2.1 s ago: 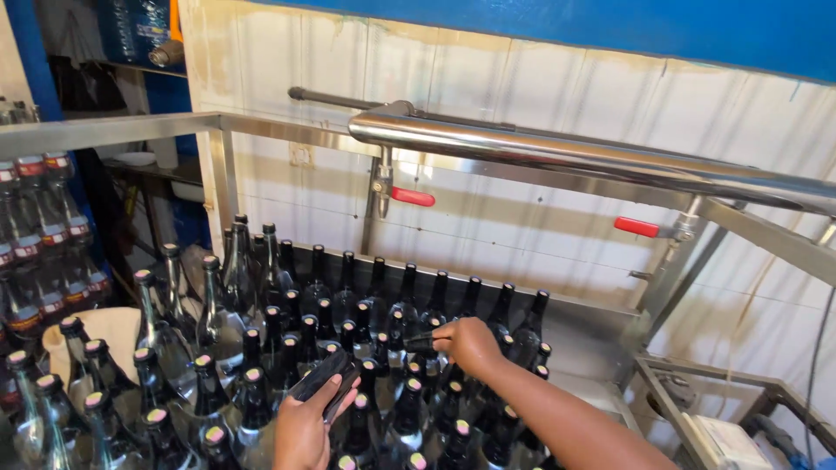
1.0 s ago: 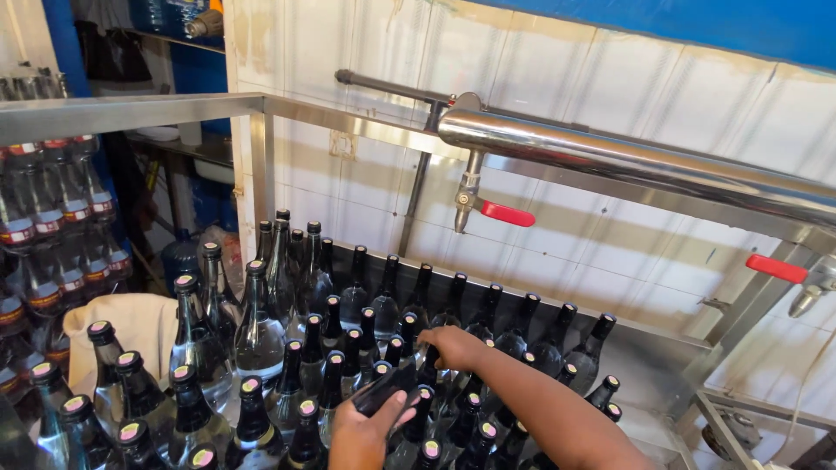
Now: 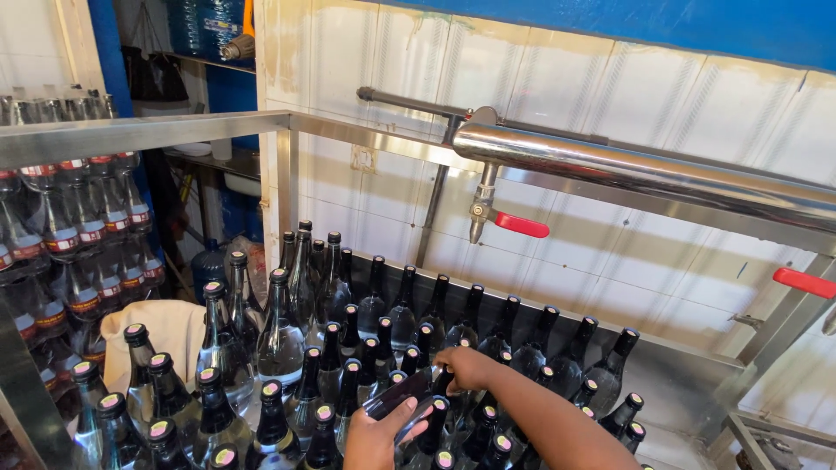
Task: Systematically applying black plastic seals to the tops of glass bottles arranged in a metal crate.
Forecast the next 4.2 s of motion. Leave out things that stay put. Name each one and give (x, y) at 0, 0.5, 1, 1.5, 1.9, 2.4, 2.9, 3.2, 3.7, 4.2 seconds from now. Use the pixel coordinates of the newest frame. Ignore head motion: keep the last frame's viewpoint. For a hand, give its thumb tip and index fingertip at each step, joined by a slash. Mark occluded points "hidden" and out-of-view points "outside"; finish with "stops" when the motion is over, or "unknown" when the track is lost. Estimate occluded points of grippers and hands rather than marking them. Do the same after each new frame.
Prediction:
black plastic seal: hidden hidden (426, 386) (427, 398) (493, 346) (477, 334) (472, 334) (464, 335) (467, 346) (459, 400)
right hand: (444, 389)/(433, 367) (418, 379)/(437, 382) (429, 381)/(436, 378) (445, 399)/(440, 402) (508, 343)/(507, 342) (489, 329)/(487, 330) (477, 332)/(471, 327) (465, 319)/(469, 326) (476, 336)/(472, 342) (472, 406)/(474, 402)

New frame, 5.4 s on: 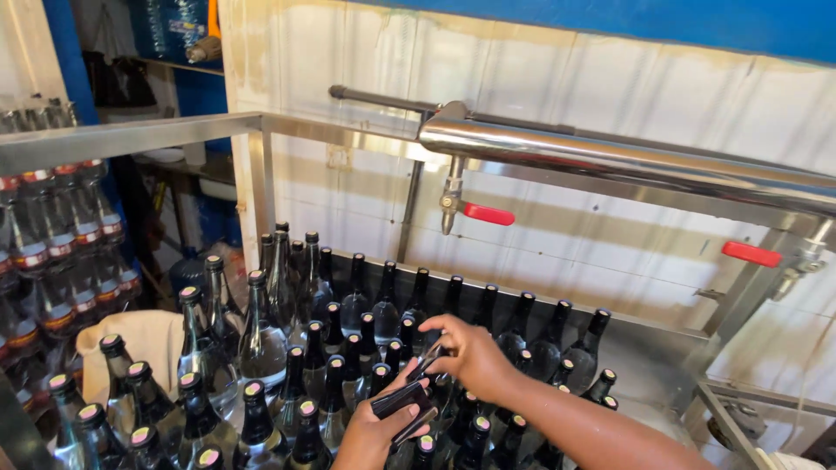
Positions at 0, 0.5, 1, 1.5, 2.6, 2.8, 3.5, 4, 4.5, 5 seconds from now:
stack of black plastic seals: (400, 401) (393, 397) (376, 391) (375, 394) (375, 398) (375, 395) (533, 463) outside (615, 450) (464, 418)
black plastic seal: (428, 358) (430, 370) (474, 339) (452, 334) (441, 339) (442, 340) hidden hidden hidden hidden
black plastic seal: hidden hidden hidden hidden hidden hidden hidden outside (691, 462) (477, 387)
left hand: (416, 400)/(411, 369) (408, 399)/(412, 379) (395, 391)/(403, 376) (392, 392)/(400, 380) stops
right hand: (428, 364)/(424, 330) (437, 371)/(437, 371) (471, 328)/(467, 331) (454, 319)/(456, 326) (436, 351)/(445, 321) (440, 355)/(448, 329) outside outside (713, 462)/(667, 451) (487, 377)/(502, 382)

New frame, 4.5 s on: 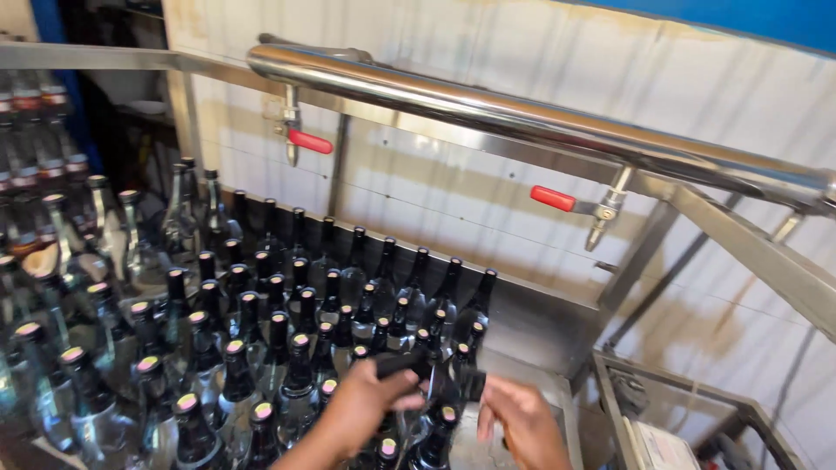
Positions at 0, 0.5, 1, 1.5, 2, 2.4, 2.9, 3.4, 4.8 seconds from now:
stack of black plastic seals: (401, 367) (274, 327) (279, 322) (280, 324) (282, 325) (282, 326) (280, 325) (289, 323) (279, 324)
black plastic seal: (472, 385) (336, 319) (327, 317) (324, 314) (323, 321) (324, 324) hidden hidden hidden
black plastic seal: hidden hidden hidden hidden hidden hidden hidden (320, 307) (363, 304)
left hand: (411, 375)/(417, 370) (287, 324)/(283, 333) (289, 321)/(298, 322) (289, 323)/(295, 323) (291, 326)/(299, 322) (291, 326)/(301, 321) (294, 322)/(300, 319) (295, 323)/(304, 327) (287, 324)/(289, 332)
right hand: (484, 384)/(460, 377) (351, 313)/(359, 317) (339, 308)/(336, 308) (314, 305)/(316, 299) (321, 340)/(302, 303) (318, 345)/(310, 314) (303, 302)/(304, 308) (320, 306)/(322, 297) (376, 298)/(372, 293)

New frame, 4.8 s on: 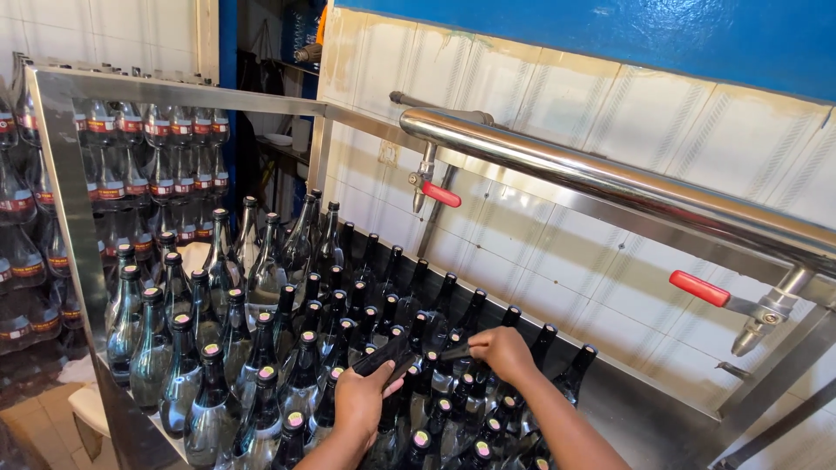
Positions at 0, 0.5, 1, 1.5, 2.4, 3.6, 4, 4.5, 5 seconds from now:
stack of black plastic seals: (381, 358) (384, 356) (382, 356) (391, 360) (380, 358) (380, 359) (382, 357) (427, 382) outside
black plastic seal: (453, 352) (433, 353) (444, 356) hidden hidden hidden hidden hidden hidden
black plastic seal: hidden hidden hidden (413, 372) (454, 350) (426, 350) (427, 357) hidden hidden
left hand: (390, 360)/(389, 367) (390, 357)/(386, 365) (388, 357)/(382, 366) (404, 364)/(406, 365) (389, 359)/(390, 365) (391, 357)/(391, 365) (392, 356)/(386, 366) (444, 395)/(446, 387) outside
right hand: (468, 349)/(464, 343) (436, 345)/(435, 352) (440, 341)/(435, 348) (411, 354)/(423, 350) (466, 343)/(471, 349) (420, 375)/(427, 324) (423, 370)/(430, 334) (470, 406)/(471, 382) outside

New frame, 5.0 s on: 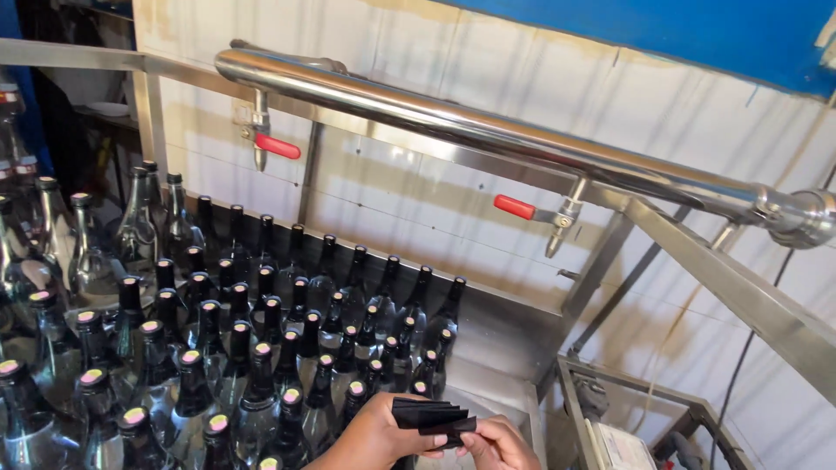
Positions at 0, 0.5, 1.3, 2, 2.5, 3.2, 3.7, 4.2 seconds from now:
stack of black plastic seals: (427, 413) (432, 426) (261, 321) stops
black plastic seal: (451, 427) (458, 441) (371, 313) (339, 285) (338, 294) (336, 297) (338, 308) hidden
left hand: (447, 438)/(453, 420) (440, 438)/(449, 442) (262, 324)/(273, 321) (268, 334)/(278, 333) (269, 334)/(275, 337) (271, 336)/(272, 341) (271, 335)/(258, 348) (272, 325)/(284, 325)
right hand: (467, 435)/(464, 431) (472, 445)/(476, 445) (370, 302)/(369, 297) (329, 281)/(332, 272) (332, 304)/(341, 284) (329, 308)/(341, 297) (338, 317)/(336, 303) (279, 320)/(307, 315)

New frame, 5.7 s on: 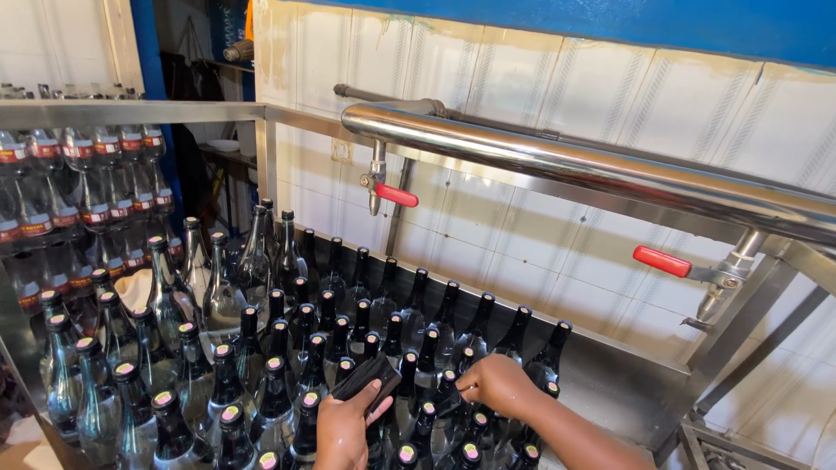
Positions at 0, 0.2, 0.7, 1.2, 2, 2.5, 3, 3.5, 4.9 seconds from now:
stack of black plastic seals: (366, 379) (364, 380) (365, 383) (367, 381) (368, 383) (368, 383) (384, 389) (374, 390) (371, 383)
black plastic seal: (449, 402) (444, 400) (426, 404) (423, 395) (426, 415) stops
black plastic seal: hidden hidden hidden hidden hidden hidden hidden (407, 385) (445, 373)
left hand: (375, 378)/(382, 385) (375, 380)/(382, 388) (375, 381)/(370, 404) (376, 381)/(374, 403) (379, 381)/(384, 393) (378, 383)/(370, 406) (403, 396)/(408, 390) (393, 396)/(397, 395) (383, 381)/(386, 384)
right hand: (458, 396)/(460, 397) (455, 400)/(449, 389) (432, 419)/(413, 398) (417, 427)/(419, 387) (437, 429)/(413, 405) (427, 441)/(409, 396) (410, 387)/(420, 386) (418, 379)/(425, 383) (448, 387)/(436, 362)

